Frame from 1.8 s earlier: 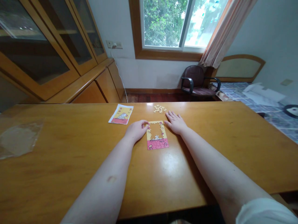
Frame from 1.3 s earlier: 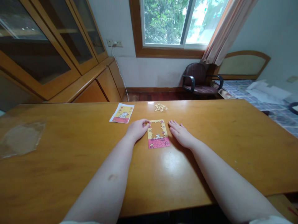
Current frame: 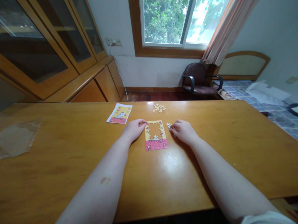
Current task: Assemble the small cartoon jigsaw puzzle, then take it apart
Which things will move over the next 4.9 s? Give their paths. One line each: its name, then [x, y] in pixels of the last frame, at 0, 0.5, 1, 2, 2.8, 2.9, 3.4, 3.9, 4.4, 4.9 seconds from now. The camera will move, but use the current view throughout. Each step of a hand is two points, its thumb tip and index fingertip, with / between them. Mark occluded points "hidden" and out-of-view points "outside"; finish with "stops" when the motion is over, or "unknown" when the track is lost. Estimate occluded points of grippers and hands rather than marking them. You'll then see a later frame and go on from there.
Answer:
white jigsaw piece: hidden hidden hidden hidden [178, 131] [178, 132] [177, 133] [168, 136] [152, 142] [152, 142]
right hand: [171, 129]/[171, 129] [176, 127]/[172, 127] [182, 126]/[179, 127] [183, 131]/[178, 129] [179, 133]/[179, 132] [180, 133]/[179, 133] [179, 134]/[179, 134] [170, 136]/[168, 137] [152, 144]/[152, 144] [154, 149]/[157, 150]

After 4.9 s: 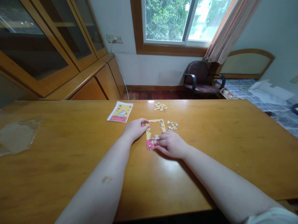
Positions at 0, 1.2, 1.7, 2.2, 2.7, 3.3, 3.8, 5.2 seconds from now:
white jigsaw piece: hidden hidden hidden hidden hidden hidden [172, 126] [160, 135]
right hand: [156, 148]/[158, 149] [153, 148]/[153, 141] [153, 147]/[153, 140] [153, 149]/[152, 138] [163, 130]/[164, 126] [172, 124]/[172, 123] [173, 125]/[174, 125] [162, 135]/[161, 135]

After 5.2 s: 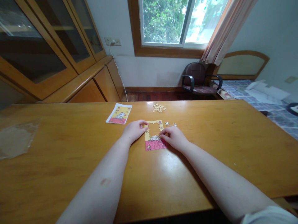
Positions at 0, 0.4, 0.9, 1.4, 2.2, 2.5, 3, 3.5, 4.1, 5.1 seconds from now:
right hand: [161, 136]/[160, 136] [161, 136]/[160, 137] [161, 136]/[159, 137] [164, 136]/[160, 138] [165, 135]/[162, 137] [165, 136]/[161, 140] [163, 137]/[160, 139] [157, 142]/[158, 131] [175, 124]/[176, 122] [174, 124]/[172, 124]

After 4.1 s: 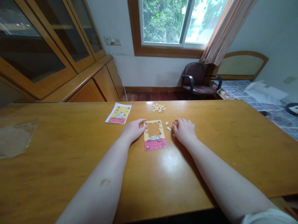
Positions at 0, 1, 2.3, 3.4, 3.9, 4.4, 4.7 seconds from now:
right hand: [175, 124]/[175, 122] [174, 124]/[171, 124] [169, 127]/[166, 128] [168, 132]/[168, 132] stops

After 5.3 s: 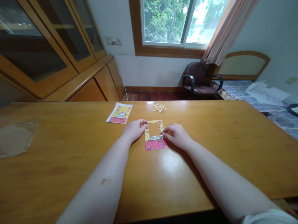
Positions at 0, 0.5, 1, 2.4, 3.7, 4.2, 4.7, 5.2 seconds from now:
right hand: [163, 134]/[163, 135] [162, 141]/[165, 142] [162, 140]/[163, 140] [160, 141]/[160, 137] [160, 141]/[159, 135] [164, 133]/[162, 129] [178, 131]/[175, 132] [176, 135]/[174, 136]

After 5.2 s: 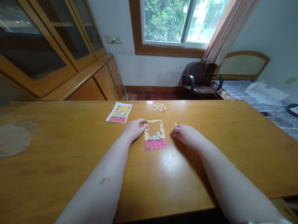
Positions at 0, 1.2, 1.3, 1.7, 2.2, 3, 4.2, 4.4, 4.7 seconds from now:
white jigsaw piece: [174, 135] [174, 136] [174, 136] [174, 136] [174, 136] [174, 137] [167, 136] [163, 137] [158, 138]
right hand: [176, 134]/[174, 135] [180, 132]/[176, 129] [179, 131]/[176, 129] [178, 135]/[176, 131] [179, 135]/[176, 133] [179, 138]/[179, 138] [170, 137]/[167, 137] [166, 138]/[162, 137] [161, 139]/[158, 138]

